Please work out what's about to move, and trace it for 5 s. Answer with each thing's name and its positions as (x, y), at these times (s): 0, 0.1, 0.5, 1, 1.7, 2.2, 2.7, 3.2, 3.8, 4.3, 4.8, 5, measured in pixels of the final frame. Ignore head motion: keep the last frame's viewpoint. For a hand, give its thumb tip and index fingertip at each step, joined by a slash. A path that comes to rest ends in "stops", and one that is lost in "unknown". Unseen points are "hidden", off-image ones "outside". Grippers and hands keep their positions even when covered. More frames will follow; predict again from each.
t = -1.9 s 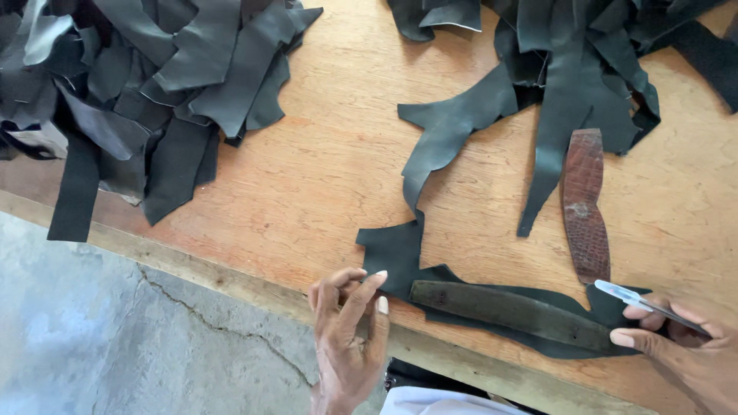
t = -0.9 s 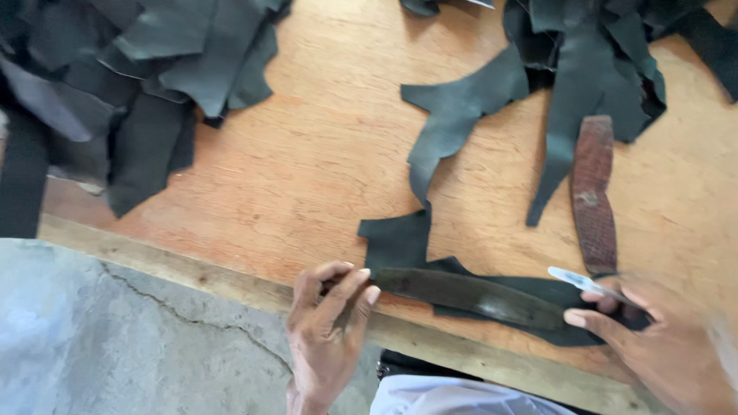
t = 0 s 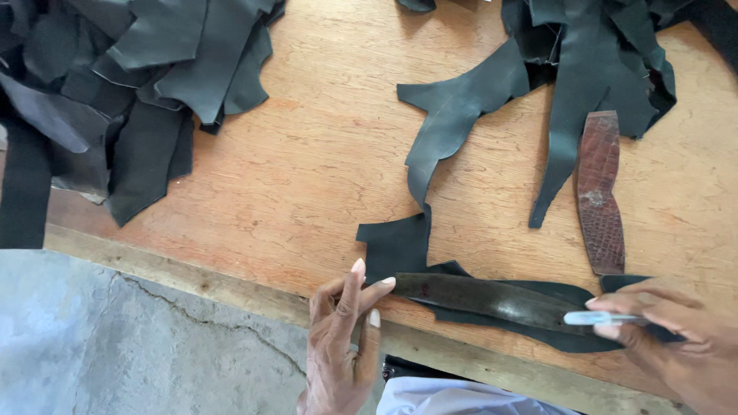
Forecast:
pen with pale blue cap: (611, 318) (627, 316) (615, 310) (620, 308) (616, 306) (615, 308) outside (427, 232) (423, 228) (450, 232) (596, 271) (680, 311)
long dark curved template: (490, 300) (495, 303) (487, 303) (494, 305) (490, 303) (490, 305) (508, 295) stops
left hand: (373, 310)/(353, 259) (374, 309)/(355, 260) (377, 307)/(360, 258) (378, 307)/(363, 256) (379, 309)/(362, 263) (511, 371)/(509, 310) (520, 372)/(520, 307) (519, 372)/(511, 309) (523, 371)/(522, 312) (505, 357)/(526, 306) (513, 365)/(538, 305) (512, 371)/(535, 305)
right hand: (601, 329)/(593, 307) (609, 324)/(596, 305) (592, 328)/(601, 297) (592, 333)/(603, 304) (592, 333)/(612, 305) (594, 334)/(612, 302) (706, 245)/(656, 247) (401, 276)/(409, 266) (395, 261)/(404, 256) (428, 259)/(423, 246) (553, 290)/(547, 272) (619, 319)/(608, 301)

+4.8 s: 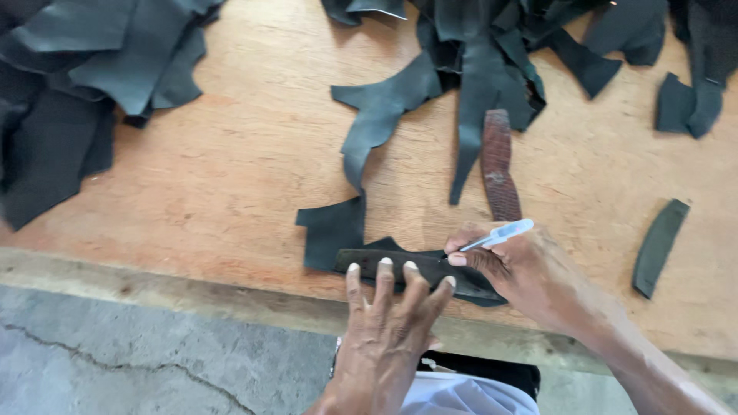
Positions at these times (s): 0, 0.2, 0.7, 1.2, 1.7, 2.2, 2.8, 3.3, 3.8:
pen with pale blue cap: (487, 240) (546, 265) (574, 290) (588, 302) (589, 303) (414, 287) (435, 289) (577, 307) (568, 292)
left hand: (436, 339)/(449, 278) (436, 346)/(448, 281) (433, 352)/(447, 288) (391, 331)/(441, 282) (397, 291)/(450, 264) (395, 252)/(444, 267) (393, 253)/(442, 263) (391, 243)/(456, 266) (409, 255)/(443, 262)
right hand: (457, 259)/(453, 248) (508, 278)/(500, 267) (532, 297)/(526, 288) (533, 307)/(530, 295) (541, 312)/(534, 299) (367, 289)/(362, 273) (396, 285)/(383, 270) (524, 307)/(514, 291) (528, 307)/(514, 290)

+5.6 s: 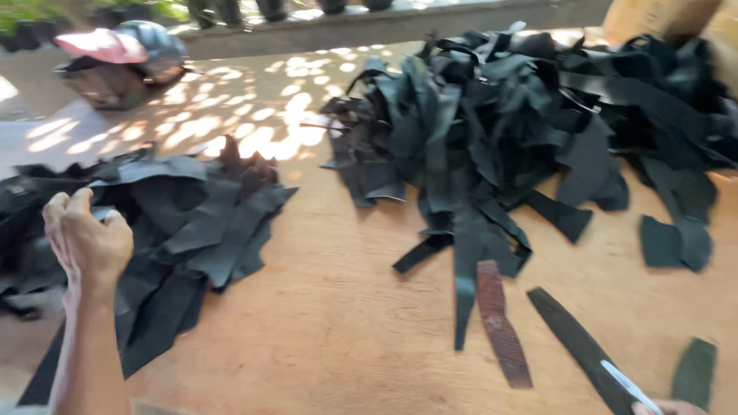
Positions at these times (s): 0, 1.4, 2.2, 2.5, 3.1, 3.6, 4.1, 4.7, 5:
pen with pale blue cap: hidden (643, 403) outside outside (517, 308) (685, 300) (620, 299) outside outside
long dark curved template: hidden (621, 363) (699, 381) stops
wide jagged black leather scrap: hidden (528, 184) outside outside outside stops
reddish-brown textured template: (497, 322) (497, 322) (497, 322) (497, 322) (523, 301) (560, 298) (560, 298) (652, 291) outside
long tapered black leather strip: (466, 254) (466, 254) (466, 254) (466, 254) (434, 265) (427, 293) (452, 307) stops
left hand: (118, 208)/(105, 193) (526, 162)/(524, 160) outside/(604, 383) outside (437, 291)/(467, 281) outside/(457, 368) outside/(455, 405) outside/(461, 411) outside/(496, 378)

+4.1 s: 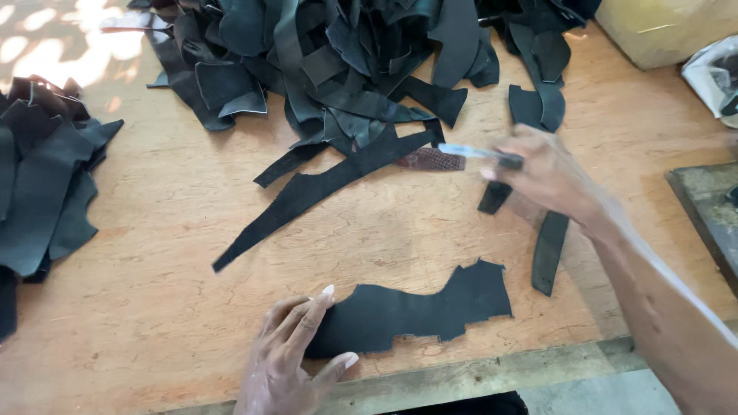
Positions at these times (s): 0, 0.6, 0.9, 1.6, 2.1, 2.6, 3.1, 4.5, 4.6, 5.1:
pen with pale blue cap: (479, 153) (569, 84) (608, 147) (503, 190) (596, 135) (485, 276) (476, 292) (481, 292) (482, 291) (472, 285)
long dark curved template: (499, 187) (499, 187) (499, 187) (526, 205) (539, 177) (402, 310) (400, 323) (398, 336) (401, 334) (395, 333)
reddish-brown textured template: (424, 160) (493, 127) (525, 230) (329, 230) (324, 237) stops
left hand: (354, 360)/(329, 284) (354, 359)/(333, 288) (364, 295)/(349, 244) (317, 260)/(304, 241) (332, 318)/(314, 292) (345, 342)/(341, 309) (329, 358)/(324, 311) (175, 354)/(169, 335) (162, 360)/(159, 340) (164, 363)/(172, 344)
right hand: (487, 184)/(489, 163) (520, 103)/(527, 91) (505, 185)/(490, 172) (527, 224)/(515, 190) (532, 168)/(540, 151) (477, 294)/(483, 291) (478, 310)/(473, 286) (479, 315)/(481, 303) (477, 313)/(476, 300) (464, 307)/(471, 293)

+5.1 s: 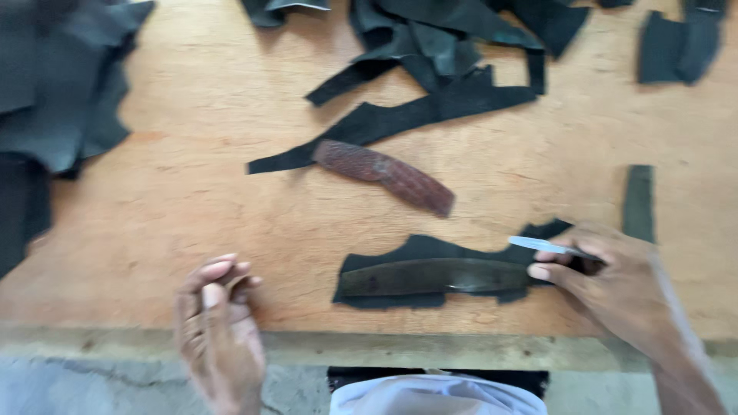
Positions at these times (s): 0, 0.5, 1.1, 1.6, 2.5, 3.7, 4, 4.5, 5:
pen with pale blue cap: (551, 247) (568, 244) (565, 242) (558, 238) outside (366, 234) (369, 233) (465, 225) (595, 256)
long dark curved template: (436, 276) (431, 275) (432, 271) (444, 265) (428, 258) stops
left hand: (211, 287)/(217, 269) (230, 292)/(240, 277) (495, 370)/(464, 295) (486, 365)/(458, 293) (489, 360)/(467, 285) (497, 346)/(474, 279) (497, 346)/(480, 282) (486, 347)/(475, 274) (486, 352)/(483, 273)
right hand: (536, 270)/(547, 255) (551, 272)/(553, 253) (540, 285)/(559, 258) (527, 293)/(548, 252) (649, 217)/(621, 211) (343, 269)/(345, 255) (340, 268)/(339, 253) (431, 251)/(425, 239) (534, 271)/(529, 250)

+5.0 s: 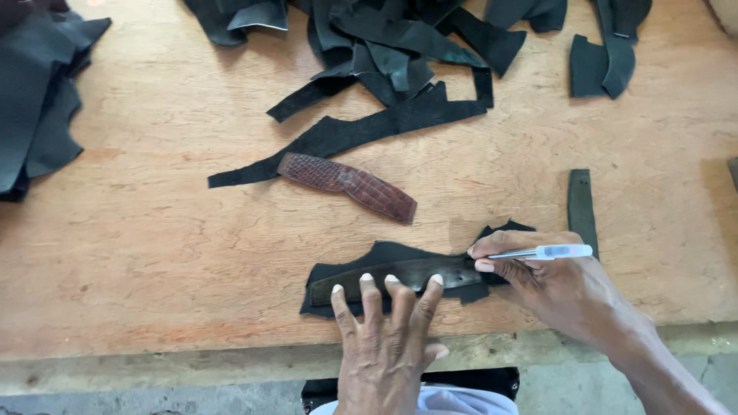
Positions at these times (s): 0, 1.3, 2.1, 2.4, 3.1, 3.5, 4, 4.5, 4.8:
pen with pale blue cap: (533, 254) (619, 303) (386, 302) (447, 303) (566, 267) (570, 235) (490, 208) (552, 145) (541, 155)
long dark curved template: (398, 277) (398, 277) (398, 277) (398, 277) (398, 277) (398, 277) (430, 212) (492, 151) (490, 153)
wide jagged black leather scrap: (413, 254) (413, 254) (413, 254) (413, 254) (413, 254) (413, 254) (395, 259) (434, 253) (452, 253)
left hand: (447, 354)/(439, 276) (399, 320)/(435, 272) (374, 262)/(439, 262) (381, 267)/(441, 264) (366, 266)/(441, 262) (380, 295)/(396, 242) (361, 302)/(332, 211) (415, 280)/(396, 226) (438, 257)/(456, 235)
right hand: (482, 271)/(478, 252) (515, 304)/(511, 294) (332, 311)/(331, 295) (397, 309)/(389, 288) (508, 284)/(502, 272) (553, 256)/(538, 246) (489, 234)/(511, 237) (548, 176)/(572, 182) (547, 185)/(560, 178)

